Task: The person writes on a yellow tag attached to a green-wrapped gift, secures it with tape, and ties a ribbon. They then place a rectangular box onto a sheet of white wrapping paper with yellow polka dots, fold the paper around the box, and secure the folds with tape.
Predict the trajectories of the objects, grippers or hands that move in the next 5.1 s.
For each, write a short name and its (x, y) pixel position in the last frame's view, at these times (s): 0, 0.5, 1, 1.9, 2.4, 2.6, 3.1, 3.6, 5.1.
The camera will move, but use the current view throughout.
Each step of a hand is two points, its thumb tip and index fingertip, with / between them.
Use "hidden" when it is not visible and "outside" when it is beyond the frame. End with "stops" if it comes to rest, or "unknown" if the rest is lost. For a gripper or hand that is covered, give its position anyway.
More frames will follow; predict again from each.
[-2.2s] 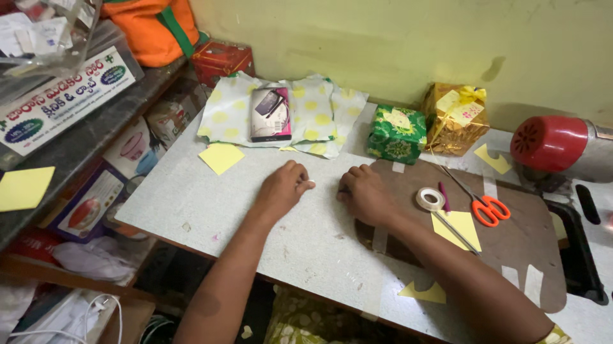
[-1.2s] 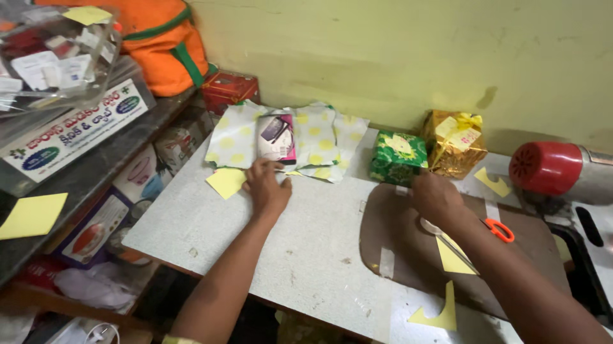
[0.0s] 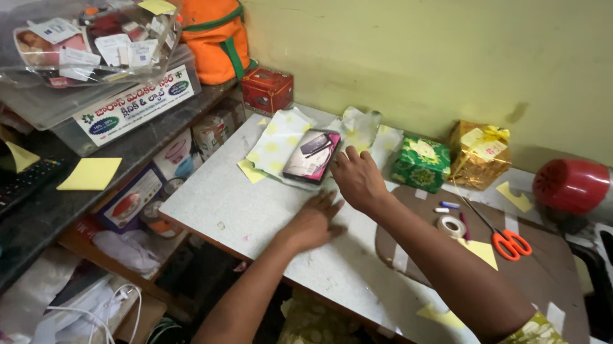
pink and black rectangular box: (312, 155) (337, 221) (343, 226) (412, 247) (384, 236) (384, 235) (514, 198) (450, 241) (409, 228)
large polka-dot and green wrapping sheet: (299, 153) (344, 221) (367, 226) (432, 245) (458, 257) stops
small polka-dot and green wrapping scrap: (385, 141) (385, 141) (385, 141) (364, 160) (360, 141) (347, 126) (392, 207) (396, 258) (415, 248)
left hand: (346, 229)/(341, 202) (287, 200)/(272, 183) (302, 191)/(294, 190) (335, 184)/(336, 180) (345, 154)/(344, 138) (348, 134)/(347, 103) (362, 164)/(382, 155) (383, 229)/(388, 205) (397, 241)/(390, 225)
right hand: (343, 177)/(340, 172) (399, 267)/(400, 253) (415, 234)/(415, 213) (403, 258)/(424, 227) (376, 267)/(401, 217) (384, 273)/(400, 221) (522, 223)/(524, 185) (472, 277)/(452, 210) (430, 238)/(429, 217)

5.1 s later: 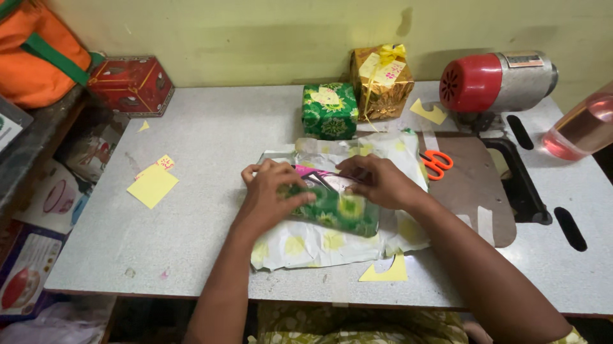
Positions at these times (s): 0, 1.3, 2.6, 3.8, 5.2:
pink and black rectangular box: (329, 186) hidden (328, 199) (317, 196) (337, 140)
small polka-dot and green wrapping scrap: (335, 208) (336, 199) (331, 171) (319, 228) (212, 88)
left hand: (315, 210)/(303, 196) (317, 193)/(316, 191) (264, 187)/(272, 180) (271, 181)/(271, 173) (178, 117)/(173, 106)
right hand: (348, 191)/(340, 170) (383, 203)/(354, 204) (374, 203)/(384, 169) (361, 225)/(358, 188) (387, 156)/(389, 153)

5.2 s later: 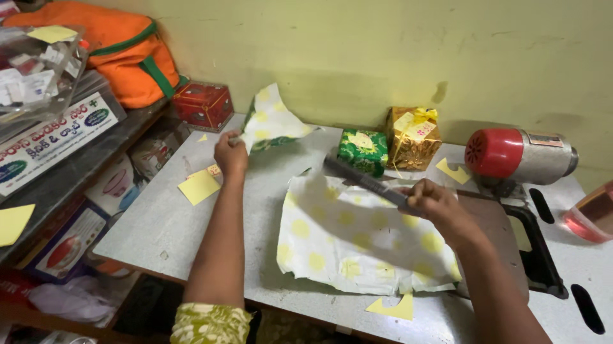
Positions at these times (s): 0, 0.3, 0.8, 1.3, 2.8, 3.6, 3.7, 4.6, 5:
pink and black rectangular box: (369, 183) (348, 220) (355, 232) (355, 232) (349, 226) (359, 231) (359, 230) (352, 229) (303, 229)
large polka-dot and green wrapping sheet: (364, 234) (364, 234) (364, 234) (364, 234) (364, 234) (364, 234) (364, 234) (345, 238) (281, 245)
small polka-dot and green wrapping scrap: (273, 122) (275, 141) (291, 147) (328, 142) (304, 154) stops
green-wrapped gift with tag: (363, 152) (363, 152) (356, 154) (368, 99) (333, 138) stops
left hand: (240, 140)/(238, 131) (258, 165)/(251, 148) (267, 164)/(258, 137) (310, 174)/(307, 162) (336, 255)/(324, 216) (324, 257)/(299, 224) (320, 258)/(294, 223) (276, 211)/(260, 193) (216, 273)/(194, 247)
right hand: (413, 202)/(415, 201) (380, 243)/(389, 225) (358, 177)/(346, 128) (365, 126)/(362, 68) (357, 261)/(360, 203) (363, 248)/(376, 211) (368, 243)/(379, 211) (412, 222)/(406, 191) (334, 186)/(324, 184)

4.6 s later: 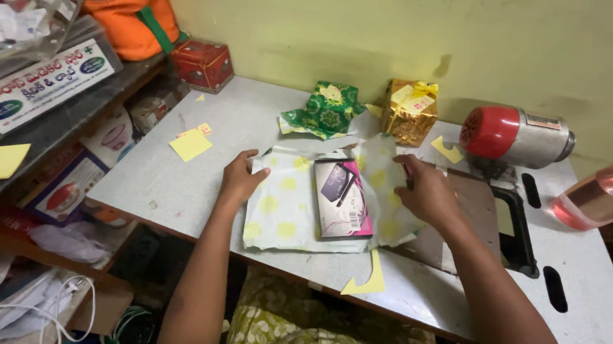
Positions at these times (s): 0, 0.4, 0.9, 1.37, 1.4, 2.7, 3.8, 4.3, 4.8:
pink and black rectangular box: (343, 198) (292, 193) (263, 173) (259, 165) (260, 167) (268, 181) (251, 168) hidden hidden
large polka-dot and green wrapping sheet: (326, 199) (271, 199) (258, 174) (265, 173) (263, 172) (265, 188) (260, 176) (265, 166) (266, 167)
left hand: (268, 173)/(255, 153) (203, 223)/(184, 197) (192, 190)/(174, 177) (223, 162)/(212, 146) (224, 163)/(215, 145) (245, 209)/(244, 156) (233, 201)/(234, 171) (237, 168)/(230, 164) (235, 170)/(225, 168)
right hand: (399, 195)/(397, 164) (327, 152)/(317, 149) (258, 172)/(254, 153) (278, 196)/(264, 161) (277, 198)/(263, 162) (312, 156)/(297, 142) (286, 173)/(291, 169) (295, 164)/(303, 162) (296, 166)/(305, 166)

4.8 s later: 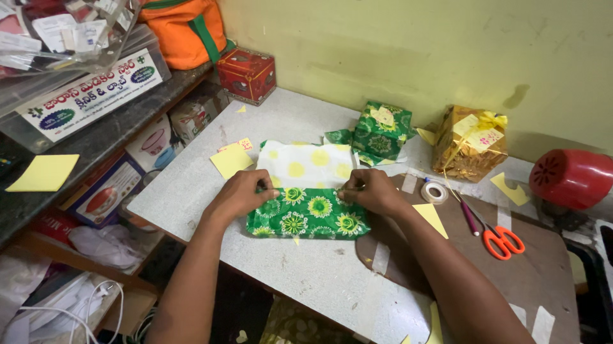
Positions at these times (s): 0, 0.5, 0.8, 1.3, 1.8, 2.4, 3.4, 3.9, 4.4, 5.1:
large polka-dot and green wrapping sheet: (308, 193) (310, 195) (309, 195) (310, 196) (308, 198) (307, 196) (310, 197) (310, 202) (309, 216) (304, 235)
left hand: (277, 196)/(266, 193) (278, 202)/(294, 187) (322, 203)/(319, 190) (321, 207)/(319, 193) (318, 204)/(309, 195) (276, 197)/(278, 192) (285, 199)/(283, 194) (284, 285)/(297, 270) (285, 189)/(274, 137) (256, 241)/(262, 235)
right hand: (342, 195)/(352, 196) (344, 197)/(343, 191) (338, 182)/(330, 177) (338, 181)/(327, 180) (337, 214)/(332, 180) (339, 214)/(339, 181) (344, 204)/(342, 183) (354, 174)/(369, 160) (360, 191)/(351, 184) (335, 231)/(336, 222)

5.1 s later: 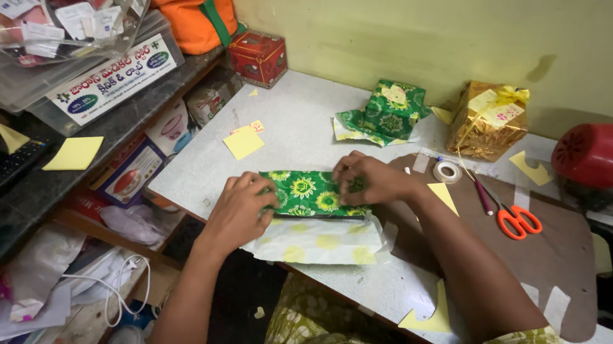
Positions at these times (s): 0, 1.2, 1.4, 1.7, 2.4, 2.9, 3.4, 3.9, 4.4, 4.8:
pink and black rectangular box: hidden (305, 202) (307, 200) (308, 199) (315, 211) (311, 186) stops
large polka-dot and green wrapping sheet: (314, 210) (319, 218) (320, 218) (322, 217) (319, 217) (328, 216) (327, 218) (314, 180) stops
white tape roll: (446, 171) (446, 171) (446, 171) (446, 171) (446, 171) (447, 170) (404, 165) (340, 206) stops
left hand: (268, 215)/(274, 209) (300, 256)/(315, 247) (303, 258)/(317, 244) (282, 196)/(293, 171) (306, 188)/(295, 186) (331, 196)/(326, 165) (338, 205)/(330, 171) (356, 238)/(336, 176) (355, 214)/(348, 180) (352, 217)/(348, 181)
right hand: (345, 206)/(345, 198) (330, 217)/(313, 173) (330, 215)/(314, 173) (329, 216)/(316, 174) (337, 223)/(348, 203) (402, 183)/(407, 174) (405, 179)/(408, 171) (356, 222)/(351, 210) (357, 220)/(356, 210) (353, 229)/(351, 218)

